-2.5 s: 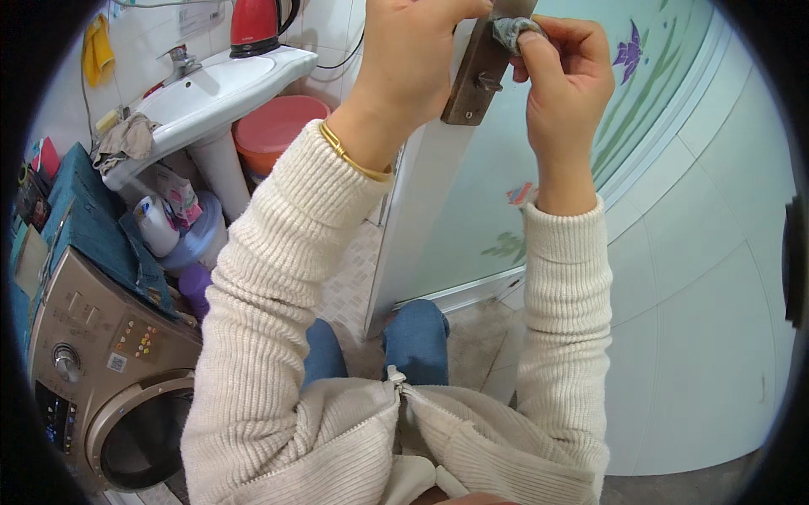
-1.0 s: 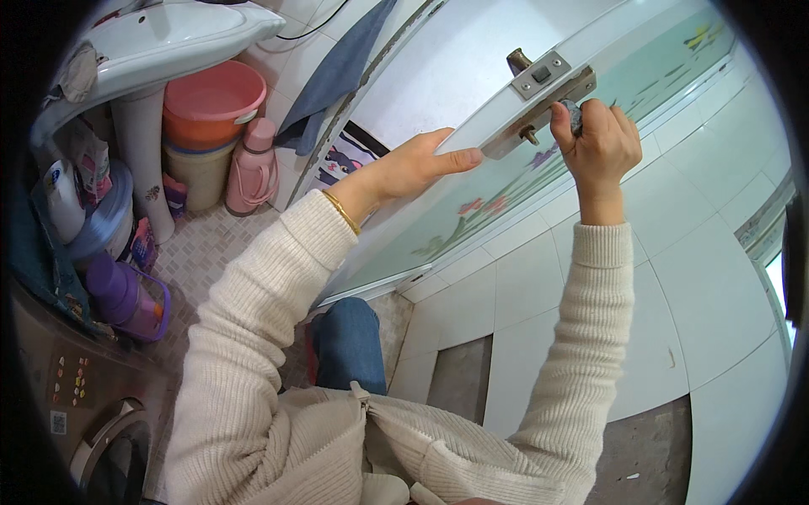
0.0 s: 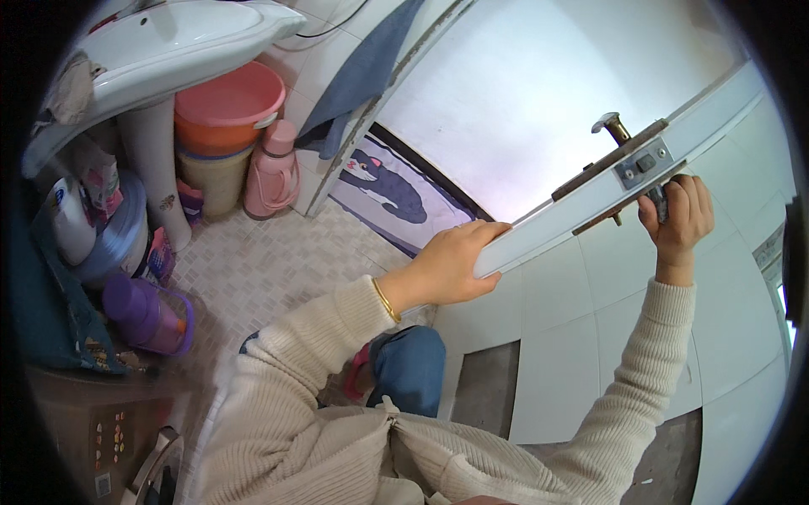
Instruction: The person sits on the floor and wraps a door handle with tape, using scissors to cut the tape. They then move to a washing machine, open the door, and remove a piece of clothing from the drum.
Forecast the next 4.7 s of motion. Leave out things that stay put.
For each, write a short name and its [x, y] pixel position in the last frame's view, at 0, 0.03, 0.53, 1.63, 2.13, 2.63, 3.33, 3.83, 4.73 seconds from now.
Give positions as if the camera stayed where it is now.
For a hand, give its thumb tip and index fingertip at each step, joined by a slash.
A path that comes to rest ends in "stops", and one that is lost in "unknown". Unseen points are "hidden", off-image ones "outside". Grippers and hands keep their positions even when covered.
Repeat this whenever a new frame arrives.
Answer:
frosted glass door with white frame: [556, 225] [558, 229] [572, 249] [564, 276] [552, 270] [554, 272] stops
left hand: [495, 273]/[505, 226] [497, 275]/[506, 228] [513, 304]/[523, 257] [517, 335]/[533, 290] [633, 212]/[638, 182] [648, 213]/[640, 188] [642, 205]/[629, 188] [643, 203]/[624, 192] [649, 217]/[634, 196]
right hand: [636, 184]/[667, 192] [640, 186]/[669, 196] [685, 226]/[667, 240] [659, 277]/[659, 264] [658, 272]/[662, 256] [658, 302]/[661, 264] [699, 261]/[684, 253] [700, 262]/[683, 253] [657, 312]/[660, 290]

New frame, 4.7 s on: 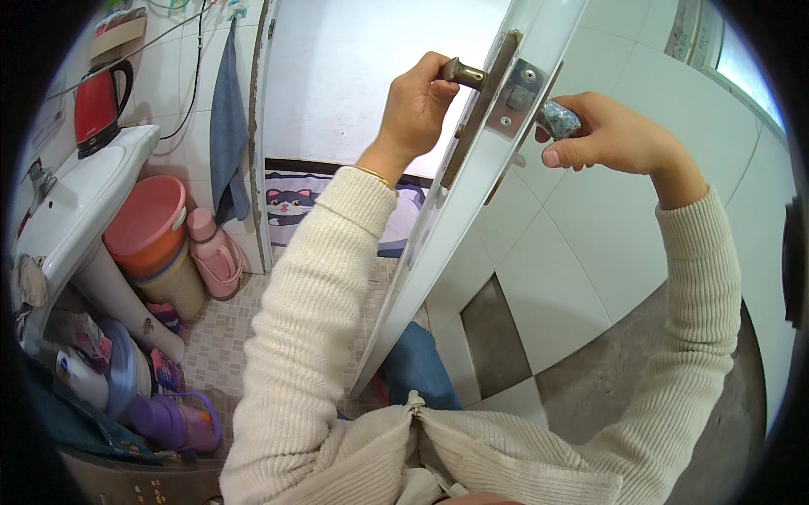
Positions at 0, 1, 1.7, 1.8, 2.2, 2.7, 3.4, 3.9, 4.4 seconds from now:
frosted glass door with white frame: [455, 202] [453, 211] [454, 213] [448, 205] [447, 205] [425, 201] [391, 170] [379, 164] [363, 177]
left hand: [455, 84]/[455, 79] [463, 84]/[458, 79] [459, 90]/[466, 53] [454, 89]/[465, 55] [450, 82]/[447, 87] [407, 66]/[429, 79] [298, 141]/[310, 121] [335, 263]/[286, 234] [324, 307]/[304, 291]
right hand: [539, 166]/[552, 144] [534, 142]/[544, 148] [543, 137]/[548, 125] [541, 135]/[546, 118] [535, 138]/[540, 139] [509, 166]/[520, 142] [427, 223]/[430, 219] [385, 349]/[386, 333] [388, 350]/[387, 332]

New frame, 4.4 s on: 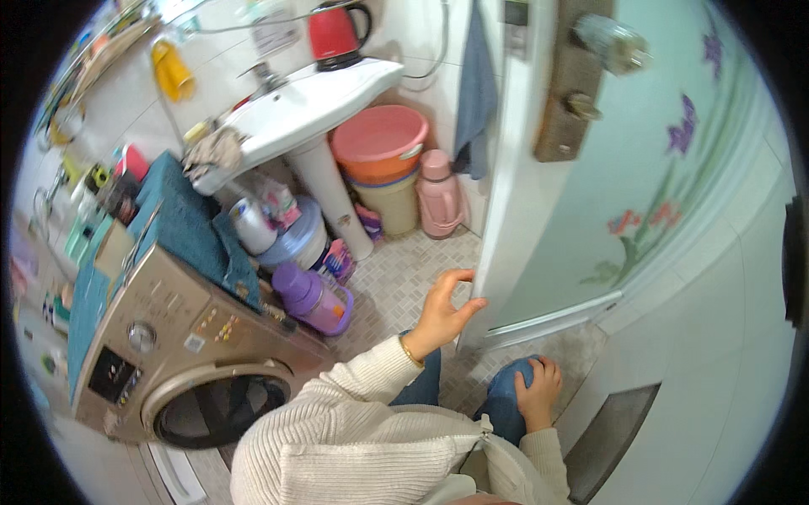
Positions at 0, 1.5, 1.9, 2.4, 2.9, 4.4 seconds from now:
frosted glass door with white frame: [588, 196] [588, 162] [592, 158] [670, 135] [718, 87] [459, 336]
round washing machine door: [217, 404] [217, 404] [217, 404] [217, 404] [217, 404] [244, 464]
left hand: [482, 301]/[474, 275] [497, 223]/[487, 199] [180, 245]/[169, 220] [135, 287]/[134, 260] [200, 371]/[217, 390] [245, 467]/[246, 457]
right hand: [518, 376]/[532, 361] [486, 333]/[482, 322] [489, 136]/[494, 126] [537, 189]/[536, 188] [524, 197]/[524, 198] [431, 330]/[434, 325]

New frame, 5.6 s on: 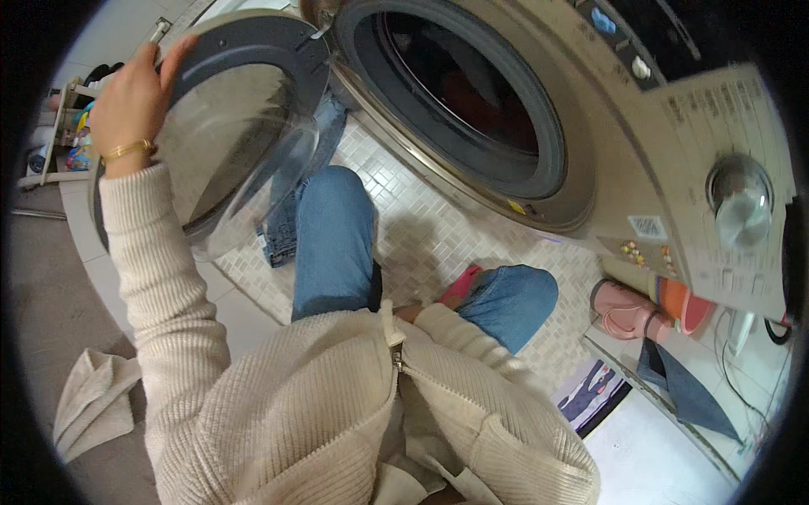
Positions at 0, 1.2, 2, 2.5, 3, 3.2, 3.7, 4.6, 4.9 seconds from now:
round washing machine door: [227, 139] [210, 129] stops
left hand: [193, 44]/[150, 65] [414, 141]/[415, 122] [396, 130]/[406, 119] [414, 101]/[408, 94] [412, 91]/[404, 92] [411, 101]/[408, 97] [425, 111]/[417, 101] [411, 92]/[406, 87] [395, 81]/[394, 72]
right hand: [392, 328]/[390, 322] [469, 272]/[468, 255] [419, 168]/[428, 141] [411, 162]/[420, 138] [413, 162]/[425, 134] [406, 169]/[421, 132] [402, 164]/[421, 134] [400, 170]/[421, 127] [398, 169]/[422, 124]

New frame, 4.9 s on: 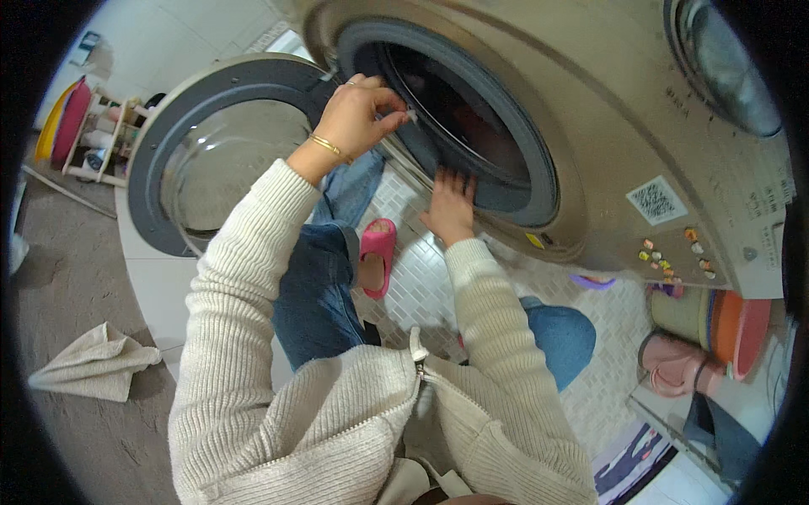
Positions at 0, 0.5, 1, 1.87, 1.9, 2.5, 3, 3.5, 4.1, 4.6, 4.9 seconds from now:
grey garment with red lining: [461, 116] [461, 116] [461, 116] [461, 116] [461, 116] [464, 96] [447, 246] [447, 250] [444, 270] [460, 239] [452, 244]
left hand: [394, 116]/[393, 108] [193, 4]/[185, 2] [152, 49]/[152, 50] [389, 209]/[375, 202] [388, 208]/[378, 201] [484, 92]/[459, 89] [424, 373]/[435, 366] [440, 371]/[444, 353] [443, 250]/[439, 233] [433, 292]/[424, 287] [167, 70]/[156, 70]
right hand: [422, 213]/[443, 167] [425, 218]/[445, 173] [432, 213]/[450, 169] [467, 312]/[468, 282] [467, 313]/[468, 283] [471, 315]/[476, 292] [522, 252]/[491, 244] [488, 273]/[480, 254] [473, 285]/[475, 258] stops

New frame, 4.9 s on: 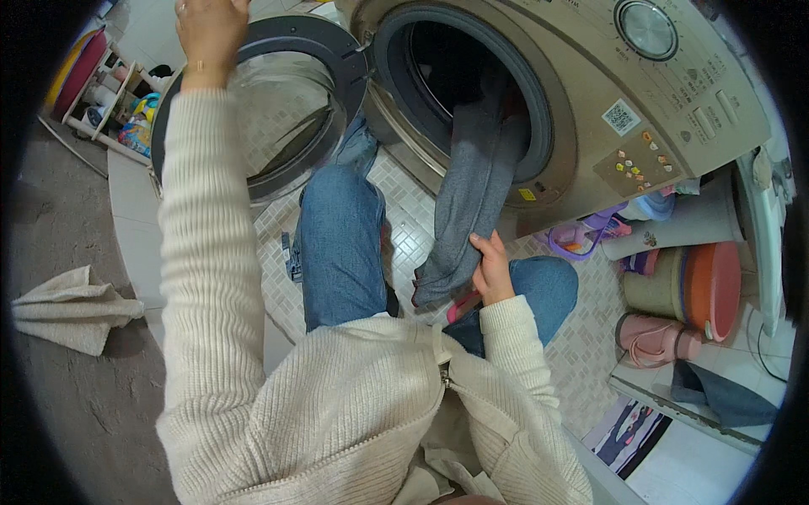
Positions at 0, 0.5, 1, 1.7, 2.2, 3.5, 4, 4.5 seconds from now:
grey garment with red lining: [471, 183] [480, 186] [485, 185] [484, 189] [487, 188] [480, 185] [437, 182] [438, 187]
left hand: outside [441, 179]/[435, 176] [476, 182]/[480, 173] [483, 167]/[480, 166] [489, 174]/[491, 162] [363, 95]/[354, 84] [440, 209]/[430, 153] [434, 176]/[434, 152]
right hand: [475, 238]/[474, 217] [480, 237]/[478, 221] [482, 232]/[474, 220] [484, 235]/[478, 223] [484, 235]/[478, 223] [471, 228]/[477, 214] [359, 314]/[363, 295] [371, 307]/[382, 284]

